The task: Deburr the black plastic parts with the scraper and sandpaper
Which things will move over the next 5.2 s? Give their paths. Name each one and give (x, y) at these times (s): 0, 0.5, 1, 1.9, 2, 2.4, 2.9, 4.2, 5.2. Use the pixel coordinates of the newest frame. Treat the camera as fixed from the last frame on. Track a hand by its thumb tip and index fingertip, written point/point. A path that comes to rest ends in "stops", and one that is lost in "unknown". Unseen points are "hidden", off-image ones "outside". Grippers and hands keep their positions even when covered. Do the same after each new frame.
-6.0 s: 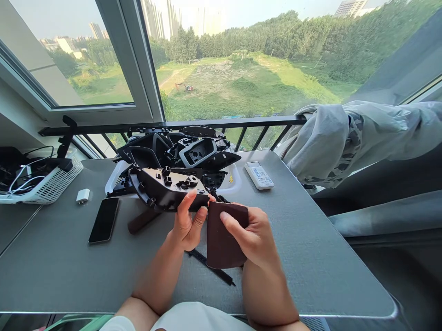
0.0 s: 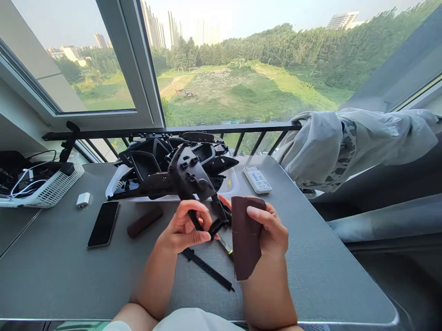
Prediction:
black plastic trim frame: (195, 187) (204, 202) (197, 206) (200, 204) (199, 207) (200, 212) (199, 212) (184, 207) (179, 241)
folded brown sandpaper sheet: (246, 235) (235, 250) (223, 234) (218, 230) (222, 227) (228, 226) (227, 225) (229, 220) (213, 260)
left hand: (208, 237)/(204, 210) (191, 202)/(175, 172) (181, 188)/(183, 185) (191, 189)/(187, 187) (190, 188)/(187, 186) (189, 188)/(187, 186) (196, 192)/(188, 187) (172, 186)/(166, 186) (171, 216)/(166, 213)
right hand: (247, 209)/(242, 207) (228, 223)/(229, 232) (220, 215)/(213, 217) (215, 210)/(212, 214) (218, 208)/(213, 211) (225, 204)/(221, 208) (225, 202)/(220, 207) (225, 201)/(222, 206) (189, 253)/(186, 229)

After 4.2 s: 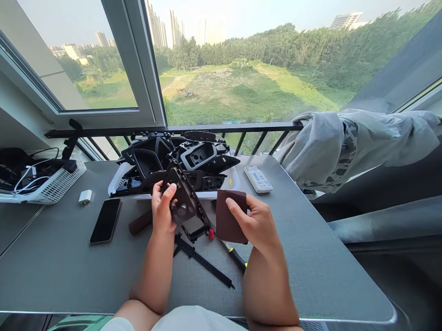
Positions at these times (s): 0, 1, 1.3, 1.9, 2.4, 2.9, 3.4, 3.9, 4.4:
black plastic trim frame: (186, 204) (181, 237) (185, 240) (179, 246) (182, 248) (190, 254) (169, 235) (179, 247) (180, 251)
folded brown sandpaper sheet: (231, 216) (210, 296) stops
small black cloth: hidden (223, 216) (223, 216) (225, 208) (229, 209) (190, 220) (187, 283) (174, 271) (179, 255)
left hand: (175, 183)/(168, 184) (173, 212)/(168, 211) (177, 224)/(177, 218) (169, 226)/(184, 228) (169, 227)/(188, 228) (180, 230)/(193, 228) (154, 214)/(173, 217) (165, 225)/(179, 222) (171, 227)/(184, 229)
right hand: (227, 198)/(224, 204) (190, 250)/(187, 226) (184, 252)/(186, 230) (220, 202)/(221, 196) (231, 201)/(227, 200) (194, 218)/(183, 209) (198, 255)/(187, 243) (192, 261)/(176, 259) (197, 247)/(181, 247)

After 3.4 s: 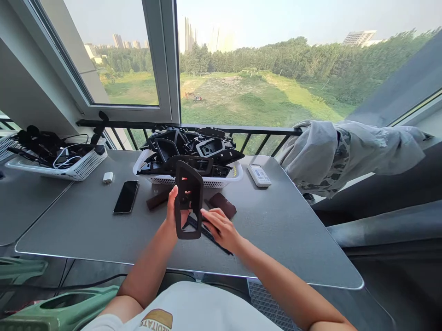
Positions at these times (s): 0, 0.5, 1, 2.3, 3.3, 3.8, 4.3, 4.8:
black plastic trim frame: (188, 200) (195, 209) (196, 213) (204, 219) stops
small black cloth: (206, 222) (200, 208) (202, 203) (208, 187) (196, 201) (196, 205) (194, 215) (202, 207)
left hand: (178, 184)/(191, 189) (186, 191)/(196, 193) (191, 194)/(199, 199) (196, 199)/(205, 197) (187, 198)/(202, 200) unknown
right hand: (209, 218)/(203, 204) (206, 216)/(195, 212) (210, 209)/(198, 207) (214, 183)/(207, 180) (199, 202)/(189, 199) (204, 206)/(193, 202) (202, 215)/(192, 213) (209, 207)/(199, 204)

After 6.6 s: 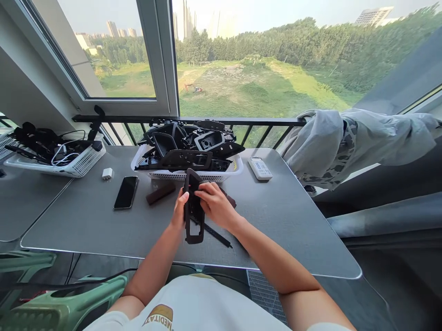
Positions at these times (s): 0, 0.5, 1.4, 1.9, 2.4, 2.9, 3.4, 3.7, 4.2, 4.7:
black plastic trim frame: (194, 207) (190, 202) (183, 195) (182, 194) (179, 195) (199, 200) (200, 201) (202, 195) (202, 197) (206, 199)
small black cloth: (198, 197) (198, 218) (196, 230) (194, 226) (206, 217) (208, 217) (220, 202) (230, 194) (196, 200) (196, 205)
right hand: (202, 196)/(190, 195) (205, 219)/(195, 214) (204, 238)/(194, 239) (199, 228)/(192, 225) (206, 216)/(202, 214) (206, 213)/(207, 208) (221, 196)/(222, 195) (229, 197)/(226, 192) (205, 212)/(196, 199) (205, 215)/(196, 204)

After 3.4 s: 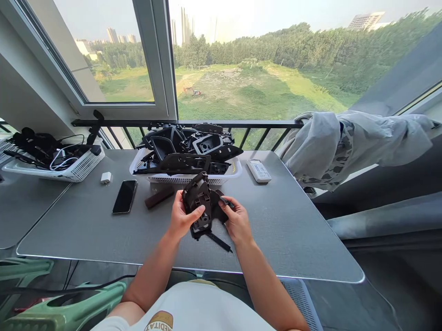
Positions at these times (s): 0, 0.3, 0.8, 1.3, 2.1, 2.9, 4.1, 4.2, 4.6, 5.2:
black plastic trim frame: (199, 205) (201, 199) (202, 201) (205, 203) (201, 211) (197, 210) (196, 213) (199, 215) (196, 213) (195, 209)
small black cloth: (219, 206) (229, 198) (195, 204) (195, 209) (207, 196) (218, 210) (218, 200) (225, 193) (215, 203) (212, 213)
left hand: (204, 205)/(191, 198) (208, 212)/(198, 203) (206, 216)/(199, 205) (206, 218)/(200, 209) (210, 222)/(204, 213) (209, 213)/(200, 207) (197, 204)/(195, 197) (200, 208)/(198, 201) (199, 203)/(196, 198) (200, 199)/(193, 196)
right hand: (220, 200)/(221, 199) (228, 201)/(225, 196) (205, 217)/(195, 204) (204, 220)/(195, 209) (210, 205)/(201, 194) (218, 211)/(207, 201) (219, 197)/(215, 195) (222, 191)/(217, 188) (215, 202)/(209, 197) (214, 208)/(205, 197)

